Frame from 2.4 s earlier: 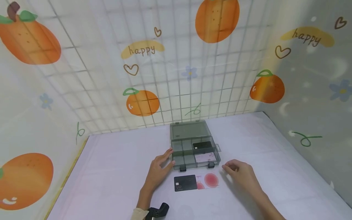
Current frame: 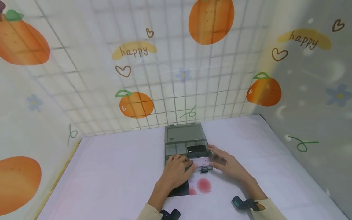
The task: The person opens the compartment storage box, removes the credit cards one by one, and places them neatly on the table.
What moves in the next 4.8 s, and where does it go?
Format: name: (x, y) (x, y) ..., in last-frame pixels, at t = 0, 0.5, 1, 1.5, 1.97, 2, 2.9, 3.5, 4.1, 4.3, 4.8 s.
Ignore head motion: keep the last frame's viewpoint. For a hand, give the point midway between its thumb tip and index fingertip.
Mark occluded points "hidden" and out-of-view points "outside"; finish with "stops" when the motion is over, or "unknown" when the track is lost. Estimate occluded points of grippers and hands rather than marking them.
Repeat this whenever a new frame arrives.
pale pink floral card: (200, 161) (199, 162) (200, 162) (200, 162) (200, 162) (200, 162) (201, 160) (202, 160) (196, 156) (193, 155) (189, 158)
left hand: (193, 162) (190, 155) (189, 154) (190, 156) (191, 150) (191, 149) (192, 158) (194, 158) (187, 155) (183, 156) (178, 158)

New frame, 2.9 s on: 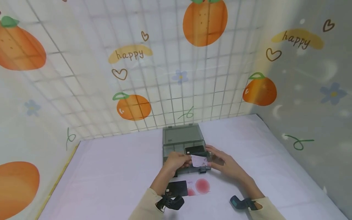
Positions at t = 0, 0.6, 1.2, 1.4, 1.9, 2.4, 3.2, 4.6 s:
pale pink floral card: (199, 161) (199, 160) (194, 157) (190, 156) (187, 159) (184, 163) (179, 171) (175, 189)
left hand: (190, 159) (192, 159) (184, 156) (180, 156) (176, 159) (172, 163) (168, 172) (164, 188)

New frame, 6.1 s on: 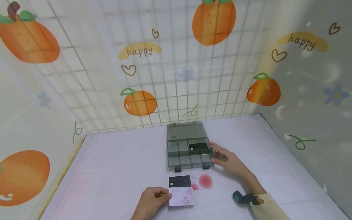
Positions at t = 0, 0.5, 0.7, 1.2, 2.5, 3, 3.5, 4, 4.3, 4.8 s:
left hand: (171, 195) (171, 196) (170, 197) (170, 198) (187, 144) (192, 146) (190, 142) (189, 140) (189, 142) (193, 141)

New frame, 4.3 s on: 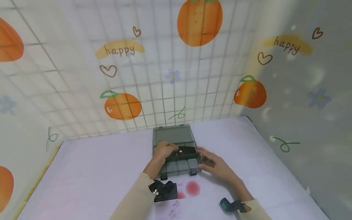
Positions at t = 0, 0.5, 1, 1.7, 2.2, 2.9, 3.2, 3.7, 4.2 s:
black chip card: (186, 150) (187, 148) (183, 145) (183, 151) (185, 162) (188, 182) (189, 189) (191, 199) (193, 205)
left hand: (176, 147) (180, 146) (173, 143) (171, 151) (171, 162) (174, 182) (176, 188) (179, 197) (180, 203)

